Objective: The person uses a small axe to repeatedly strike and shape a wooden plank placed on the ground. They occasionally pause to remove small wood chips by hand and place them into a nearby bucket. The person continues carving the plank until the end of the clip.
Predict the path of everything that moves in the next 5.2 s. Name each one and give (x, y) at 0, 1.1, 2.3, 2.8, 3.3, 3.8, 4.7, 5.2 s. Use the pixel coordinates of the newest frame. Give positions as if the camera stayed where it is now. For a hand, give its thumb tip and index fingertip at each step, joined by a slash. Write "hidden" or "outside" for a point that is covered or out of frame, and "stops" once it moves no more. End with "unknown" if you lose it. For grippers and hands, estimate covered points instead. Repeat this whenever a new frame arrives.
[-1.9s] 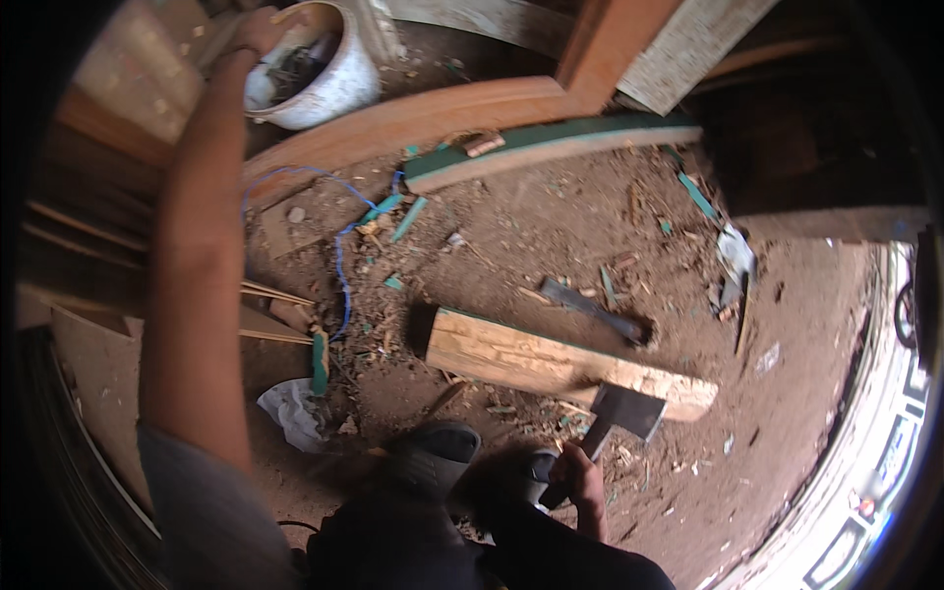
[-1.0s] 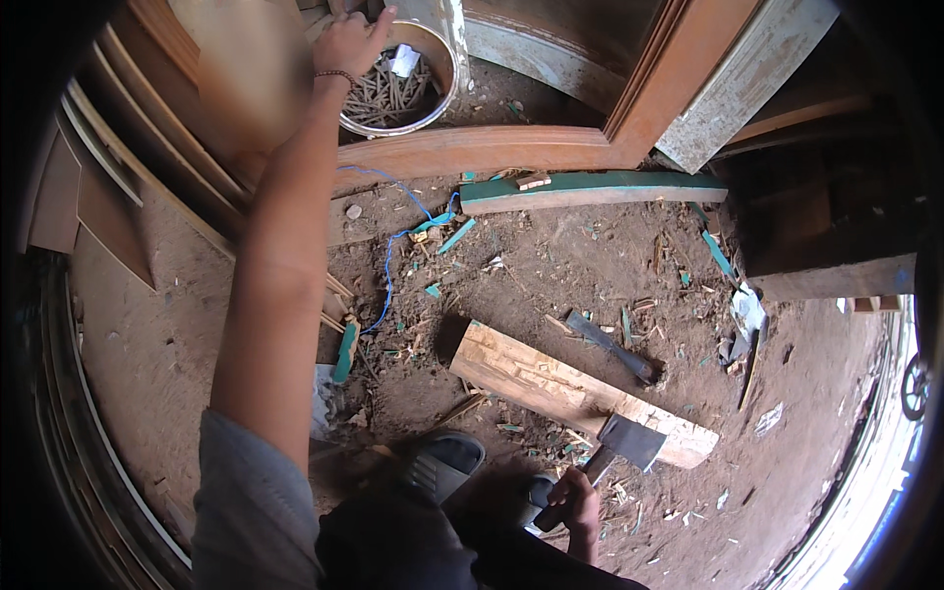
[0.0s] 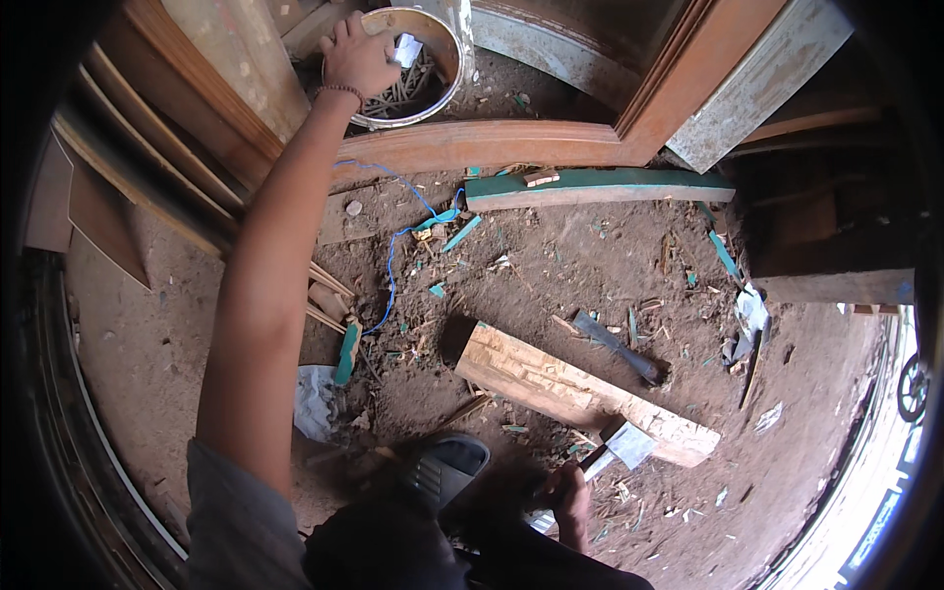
small axe with wooden handle: (608, 457) (558, 490) (558, 490) (558, 490) (558, 490) (558, 490) (603, 453) (608, 464)
white bucket of nails: (401, 66) (375, 68) (378, 73) (378, 74) (384, 71) (357, 78) stops
long bent nail: hidden hidden hidden hidden hidden (564, 137) (561, 377) (590, 380)
left hand: (387, 61)/(382, 48) (382, 80)/(371, 35) (390, 79)/(383, 74) (398, 80)/(385, 74) (402, 51)/(386, 61) (514, 104)/(518, 129) (562, 375)/(564, 370) (587, 378)/(587, 374)
right hand: (571, 466)/(562, 477) (566, 491)/(570, 507) (441, 155)/(429, 105) (441, 157)/(428, 103) (442, 156)/(431, 106) (531, 264)/(527, 231) (571, 457)/(560, 459) (588, 475)/(579, 470)

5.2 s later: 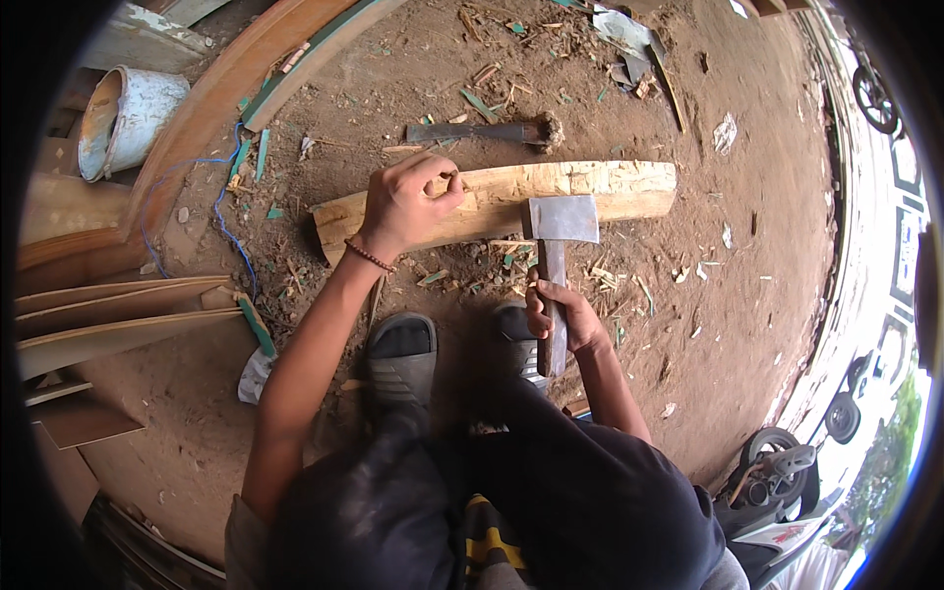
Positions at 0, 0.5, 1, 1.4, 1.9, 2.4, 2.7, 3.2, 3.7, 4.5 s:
small axe with wooden handle: (556, 257) (559, 256) (556, 253) (553, 250) (508, 207) (513, 201) (608, 163) (558, 177) (525, 167) (513, 208)
long bent nail: (445, 178) (453, 183) (445, 185) (474, 184) stops
left hand: (455, 181)/(448, 177) (458, 188)/(449, 187) (450, 187)/(439, 184) (468, 187)/(466, 181) (468, 186)/(467, 175) (469, 185)/(469, 174) (476, 185)/(474, 172) (423, 179)/(407, 158) (386, 176)/(377, 187) (489, 213)/(440, 150)
right hand: (543, 281)/(533, 282) (541, 285)/(549, 302) unknown

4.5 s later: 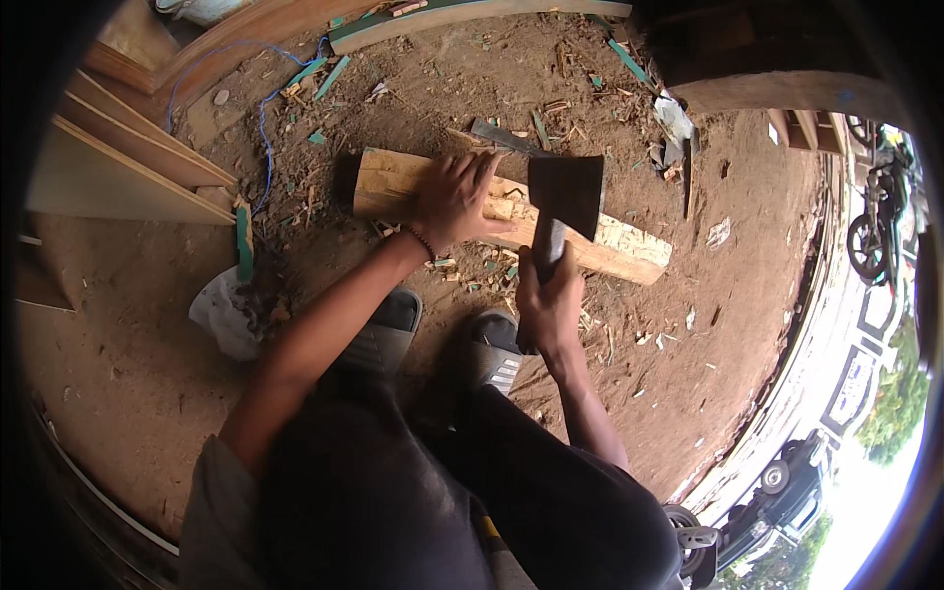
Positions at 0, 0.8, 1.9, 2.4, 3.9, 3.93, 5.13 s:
small axe with wooden handle: (558, 226) (563, 225) (541, 234) (567, 258) (570, 277) stops
left hand: (510, 225)/(494, 153) (508, 229)/(494, 150) (473, 202)/(468, 130) (434, 144)/(421, 156) (435, 339)/(432, 332) (434, 338)/(431, 331) (308, 167)/(313, 150)
right hand: (526, 251)/(543, 239) (527, 269)/(544, 256) (516, 277)/(532, 265) (513, 281)/(521, 270) (540, 283)/(539, 301) (543, 282)/(541, 301) (553, 283)/(541, 289)

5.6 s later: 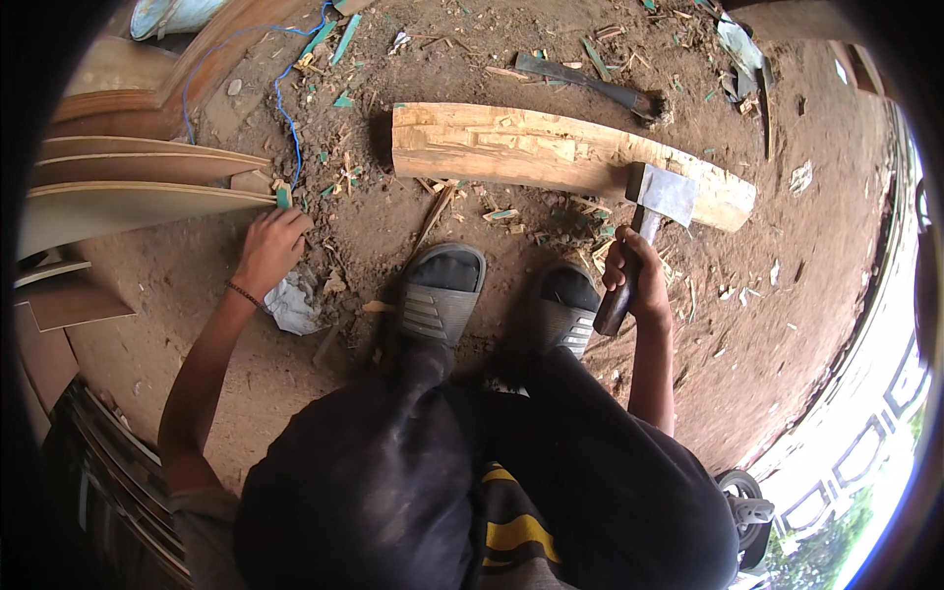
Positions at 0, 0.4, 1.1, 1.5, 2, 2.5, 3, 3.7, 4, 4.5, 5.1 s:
small axe with wooden handle: (652, 221) (650, 221) (645, 222) (644, 220) (646, 222) (651, 226) (664, 232) (625, 155) (696, 179) (667, 184) (643, 169)
long bent nail: hidden hidden (492, 121) (495, 98) (517, 99) (569, 118) (586, 129) (574, 123) (587, 127) (589, 135) (584, 129)
short green wood scrap: (283, 202) (285, 203) (329, 239) stops
left hand: (299, 234)/(306, 220) (306, 241)/(313, 227) (455, 91)/(441, 62) (469, 83)/(470, 75) (484, 87)/(484, 84) (525, 112)/(528, 107) (550, 132)/(558, 126) (548, 131)/(550, 128) (553, 130)/(553, 127) stops
right hand: (628, 230)/(614, 236) (627, 229)/(613, 235) (625, 228)/(614, 245) (622, 230)/(610, 255) (623, 231)/(615, 254) (632, 233)/(624, 245) (636, 242)/(633, 247) (603, 186)/(615, 192) (663, 193)/(665, 204) (637, 202)/(639, 216) (615, 193)/(624, 200)

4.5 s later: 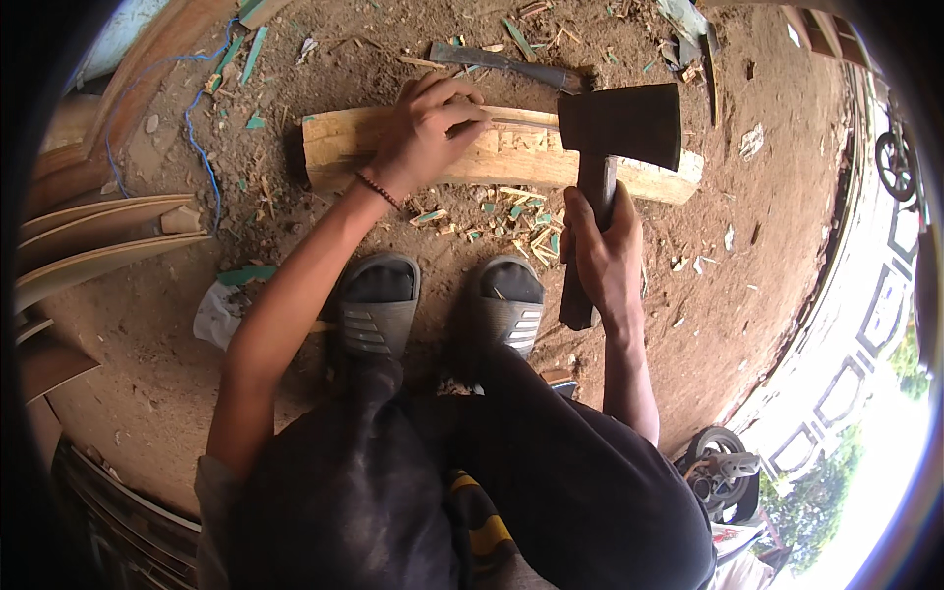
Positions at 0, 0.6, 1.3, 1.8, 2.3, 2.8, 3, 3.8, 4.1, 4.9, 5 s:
small axe with wooden handle: (603, 167) (576, 152) (610, 173) (587, 191) (583, 167) (542, 168) (609, 153) (585, 176) (603, 263) (596, 269) (596, 269)
long bent nail: (515, 121) (509, 115) (519, 123) (509, 127) (506, 127) (494, 127) (516, 127) (509, 126) (523, 126) (529, 108) (524, 105)
left hand: (480, 122)/(481, 119) (480, 119)/(478, 119) (478, 120)/(477, 115) (473, 125)/(466, 122) (466, 131)/(465, 128) (472, 132)/(466, 132) (469, 133)/(465, 132) (471, 132)/(466, 130) (505, 128)/(502, 116) (512, 73)/(529, 81) (505, 81)/(513, 82)
right hand: (570, 190)/(575, 203) (547, 182)/(558, 186) (574, 190)/(576, 201) (559, 214)/(562, 222) (543, 198)/(557, 194) (535, 188)/(552, 190) (555, 187)/(571, 185) (554, 205)/(558, 216) (582, 269)/(582, 280) (575, 275)/(574, 287) (575, 277)/(575, 288)

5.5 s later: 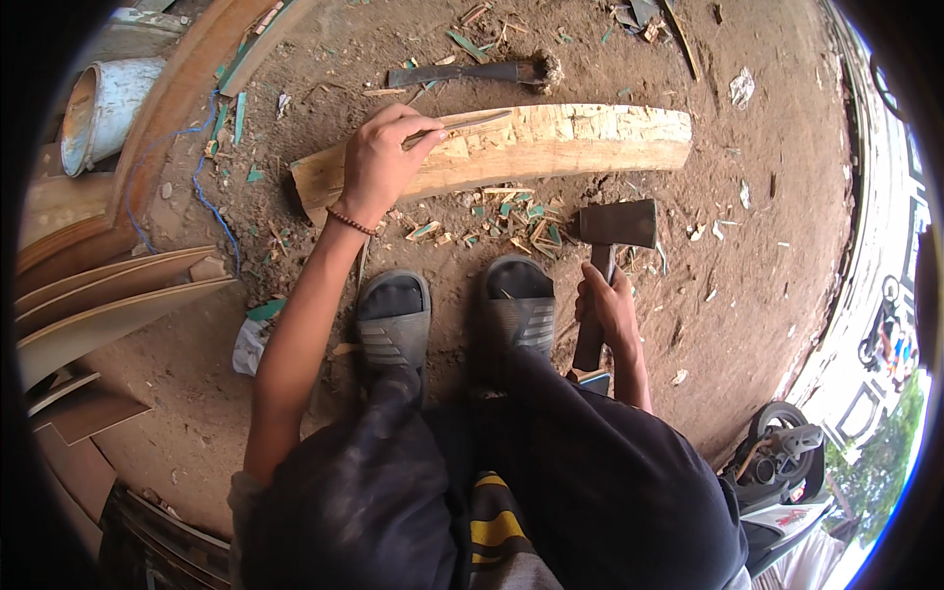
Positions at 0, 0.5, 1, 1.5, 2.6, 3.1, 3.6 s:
small axe with wooden handle: (606, 254) (607, 253) (565, 154) (544, 88) (580, 183) (584, 194) (584, 196)
long bent nail: (460, 124) (470, 118) (471, 115) (475, 113) (466, 96) (490, 112) (451, 148)
left hand: (436, 130)/(431, 126) (429, 133)/(432, 124) (431, 127)/(434, 119) (433, 127)/(436, 121) (423, 105)/(424, 105) (431, 133)/(446, 124) (407, 139)/(415, 108)
right hand: (584, 263)/(588, 276) (585, 263)/(588, 276) (543, 188)/(557, 197) (522, 134)/(537, 146) (560, 197)/(565, 220) (566, 206)/(566, 223) (567, 206)/(565, 224)

